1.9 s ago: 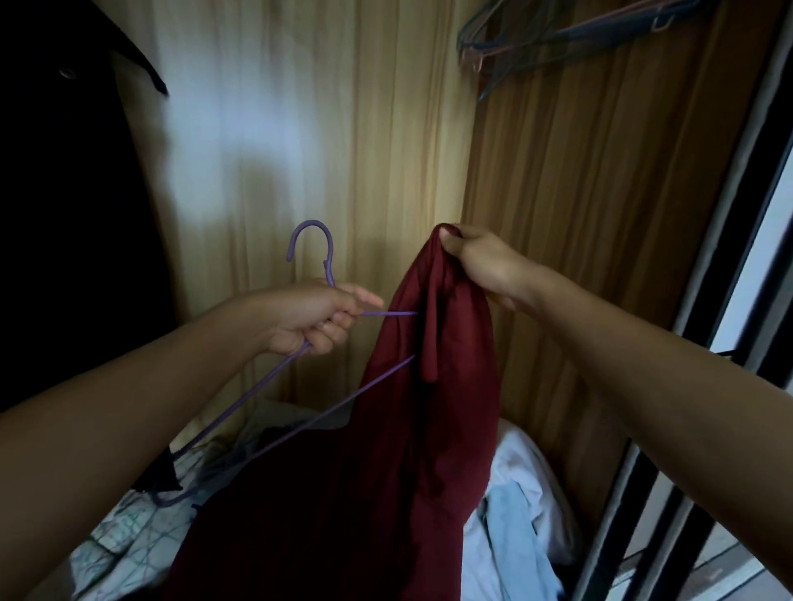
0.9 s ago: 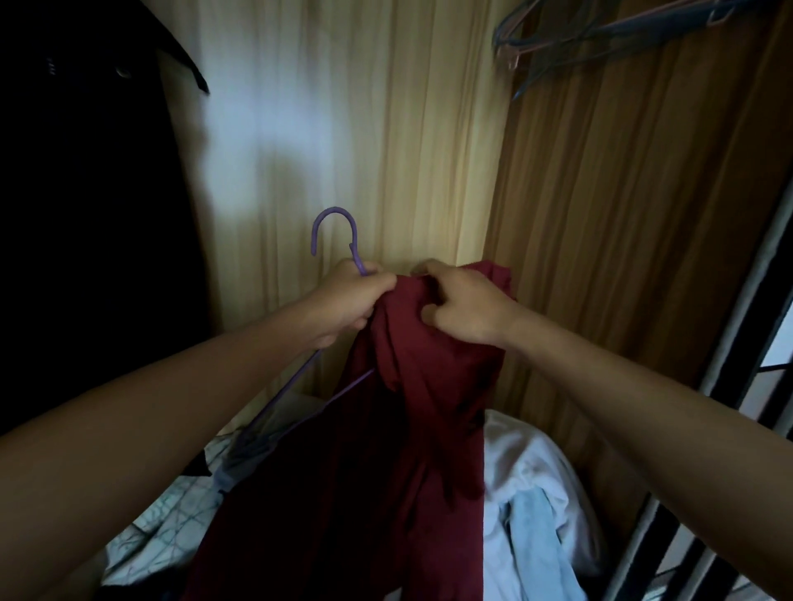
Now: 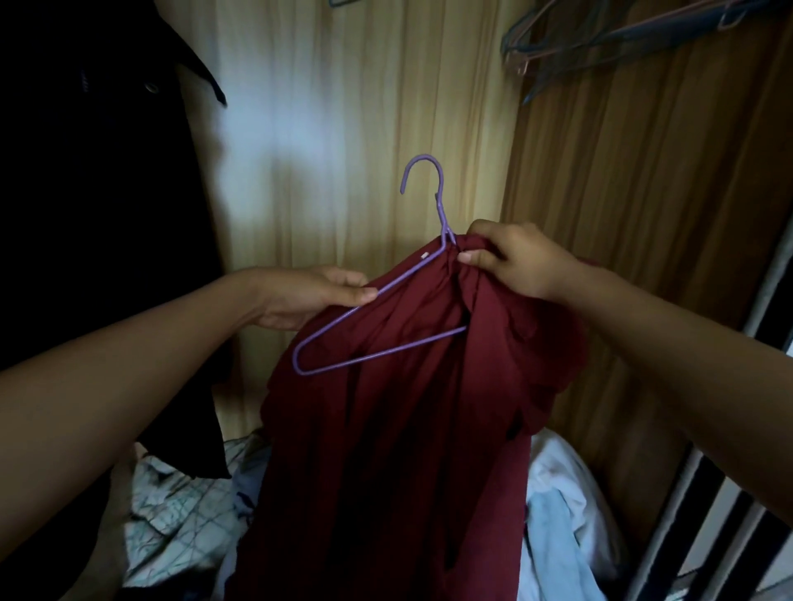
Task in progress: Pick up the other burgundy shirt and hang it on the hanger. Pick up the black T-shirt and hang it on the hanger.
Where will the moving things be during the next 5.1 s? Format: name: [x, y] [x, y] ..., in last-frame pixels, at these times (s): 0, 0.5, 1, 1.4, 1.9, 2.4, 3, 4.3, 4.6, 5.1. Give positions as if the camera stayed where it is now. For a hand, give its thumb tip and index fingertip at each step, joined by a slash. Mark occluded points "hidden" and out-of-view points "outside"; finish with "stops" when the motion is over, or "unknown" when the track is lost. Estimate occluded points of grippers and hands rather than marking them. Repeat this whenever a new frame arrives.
burgundy button-up shirt: [409, 427] [408, 411] [374, 332] [262, 201] [124, 41] [126, 33] outside hidden hidden hidden
purple hanger: [441, 254] [448, 243] [391, 173] outside outside outside outside hidden hidden hidden
left hand: [375, 300]/[376, 311] [333, 258]/[333, 273] [354, 214]/[338, 213] [227, 35]/[240, 54] outside outside outside unknown
right hand: [460, 254]/[473, 253] [480, 242]/[494, 231] [484, 176]/[486, 163] [286, 67]/[303, 100] outside outside outside unknown

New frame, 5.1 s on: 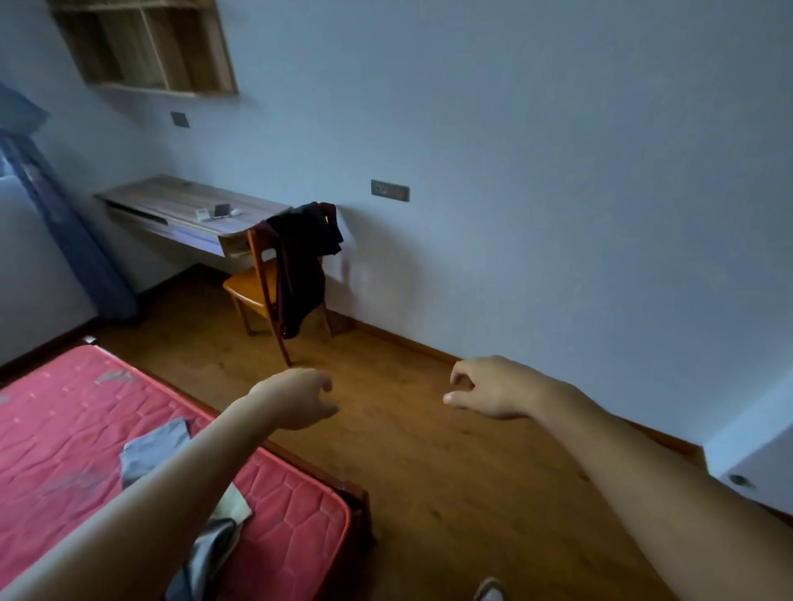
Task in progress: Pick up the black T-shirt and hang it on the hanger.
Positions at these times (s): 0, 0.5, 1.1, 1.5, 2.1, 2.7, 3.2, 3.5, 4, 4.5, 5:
black and burgundy garment with print: [299, 258] [299, 258] [299, 258] [299, 258] [299, 267] [287, 249] [270, 212] [255, 241] [255, 364] [439, 576] outside
left hand: [340, 407]/[331, 385] [368, 254]/[359, 248] [311, 212]/[307, 210] [284, 211]/[274, 204] [274, 230]/[265, 228] [252, 198]/[252, 188] [252, 165]/[247, 160] [270, 209]/[248, 211] [291, 347]/[265, 341] outside unknown
right hand: [442, 396]/[450, 383] [429, 227]/[428, 223] [349, 190]/[351, 192] [311, 195]/[314, 197] [287, 218]/[290, 217] [269, 202]/[265, 203] [245, 144]/[250, 143] [242, 146]/[241, 149] [218, 214]/[213, 228] [389, 512]/[335, 528] unknown

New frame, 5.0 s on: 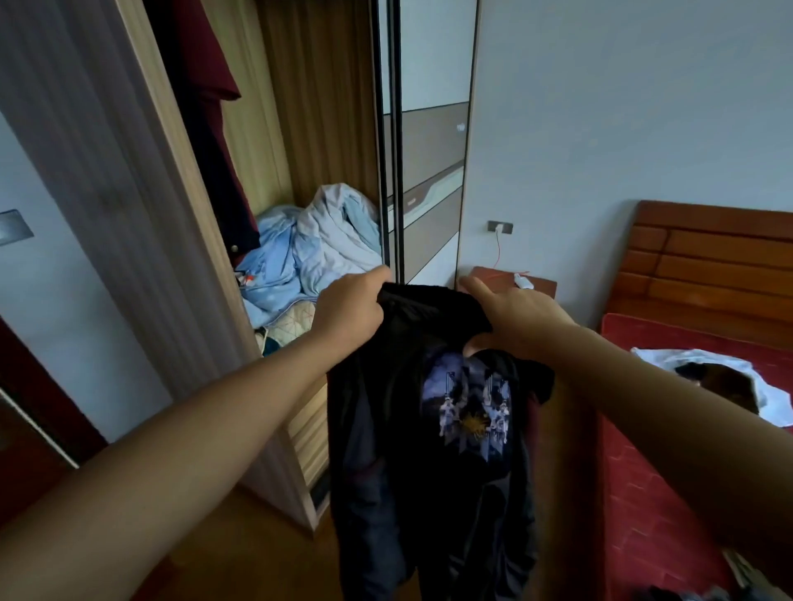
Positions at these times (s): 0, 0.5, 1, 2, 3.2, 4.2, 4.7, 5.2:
black and burgundy garment with print: [440, 434] [393, 311] [375, 253] [325, 185] [295, 212] hidden hidden [299, 147]
blue hanger: hidden hidden hidden outside outside outside outside [154, 51]
left hand: [359, 301]/[380, 287] [370, 194]/[385, 187] [329, 149]/[342, 143] [225, 140]/[217, 134] [223, 214]/[215, 210] outside outside [242, 32]/[243, 39]
right hand: [462, 355]/[465, 284] [421, 294]/[429, 257] [372, 261]/[375, 238] [314, 131]/[315, 131] [293, 193]/[289, 192] outside outside [289, 22]/[267, 34]

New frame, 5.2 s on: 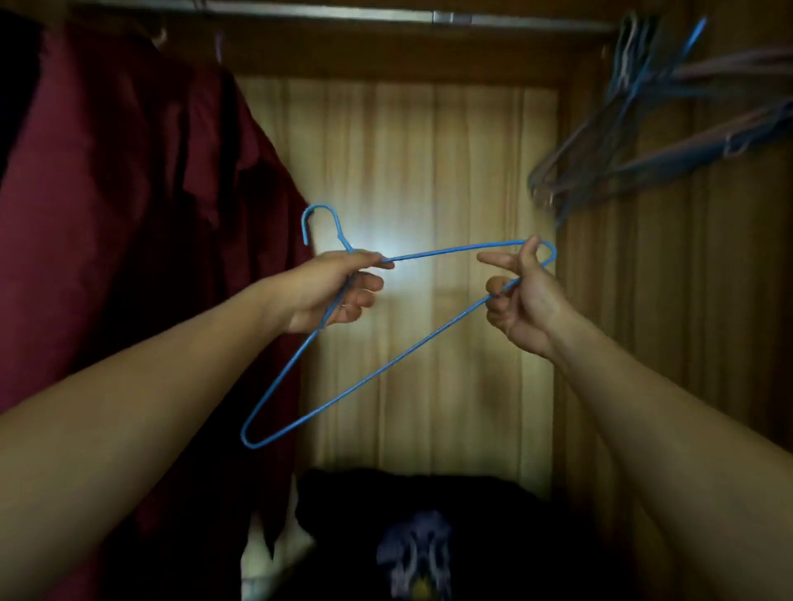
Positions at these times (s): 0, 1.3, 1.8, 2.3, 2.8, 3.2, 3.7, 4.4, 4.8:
black and burgundy garment with print: [434, 539] outside outside [430, 596] [412, 538] [420, 470] [408, 362] [376, 273] [336, 252]
blue hanger: [365, 285] [415, 462] [429, 461] [462, 459] [430, 381] [425, 320] [407, 205] [387, 131] [343, 120]
left hand: [383, 260]/[390, 272] [431, 452]/[434, 443] [428, 449]/[424, 463] [342, 493]/[347, 471] [415, 386]/[400, 379] [379, 368]/[389, 334] [359, 231]/[375, 205] [344, 132]/[353, 110] [303, 116]/[307, 111]
right hand: [530, 232]/[476, 258] [443, 458]/[450, 439] [447, 500]/[450, 448] [488, 466]/[503, 450] [464, 399]/[480, 381] [476, 334]/[486, 318] [432, 282]/[446, 244] [419, 187]/[441, 174] [378, 175]/[393, 163]

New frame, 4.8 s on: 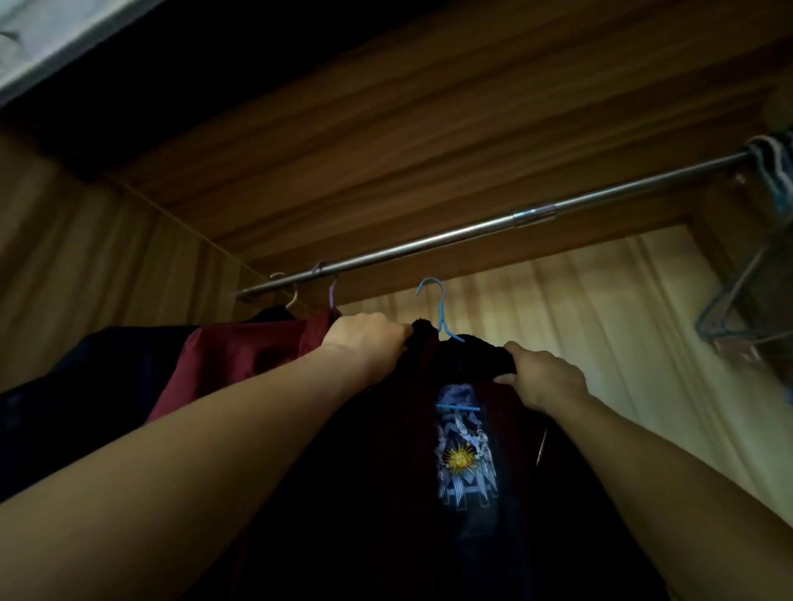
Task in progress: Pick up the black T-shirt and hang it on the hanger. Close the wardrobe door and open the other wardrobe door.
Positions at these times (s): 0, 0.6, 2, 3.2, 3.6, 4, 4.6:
black and burgundy garment with print: [458, 489] [379, 438] outside outside stops
blue hanger: [445, 331] [372, 284] [347, 321] hidden hidden hidden hidden
left hand: [404, 341]/[408, 332] [339, 290]/[340, 283] outside unknown
right hand: [494, 372]/[508, 355] [424, 331]/[431, 311] outside unknown

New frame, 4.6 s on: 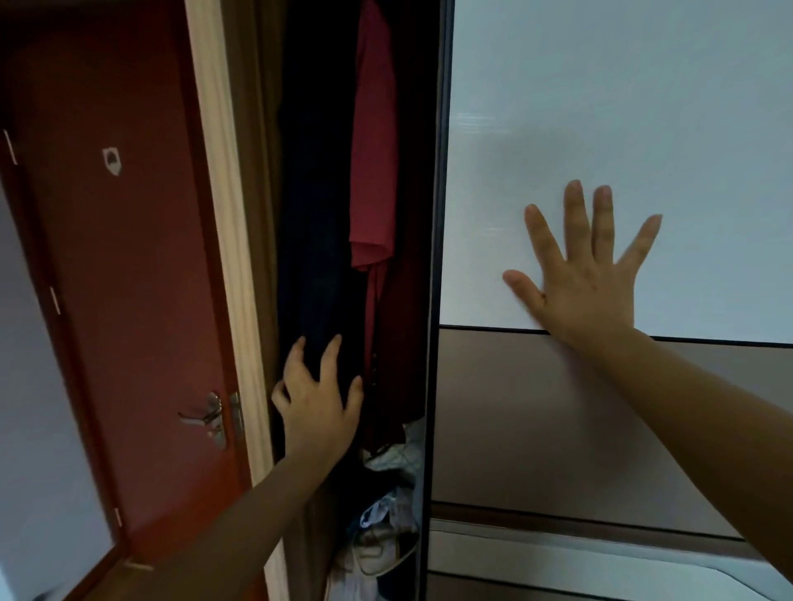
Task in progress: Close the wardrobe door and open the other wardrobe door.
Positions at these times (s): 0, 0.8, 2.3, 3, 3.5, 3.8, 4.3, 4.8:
white and taupe sliding wardrobe door: [619, 359] [507, 347] [581, 383] [581, 383] hidden hidden hidden hidden
left hand: [355, 378]/[334, 341] [314, 299]/[348, 309] [723, 586]/[680, 535] outside outside outside outside outside
right hand: [510, 271]/[538, 205] [389, 263]/[410, 201] outside outside outside outside outside outside

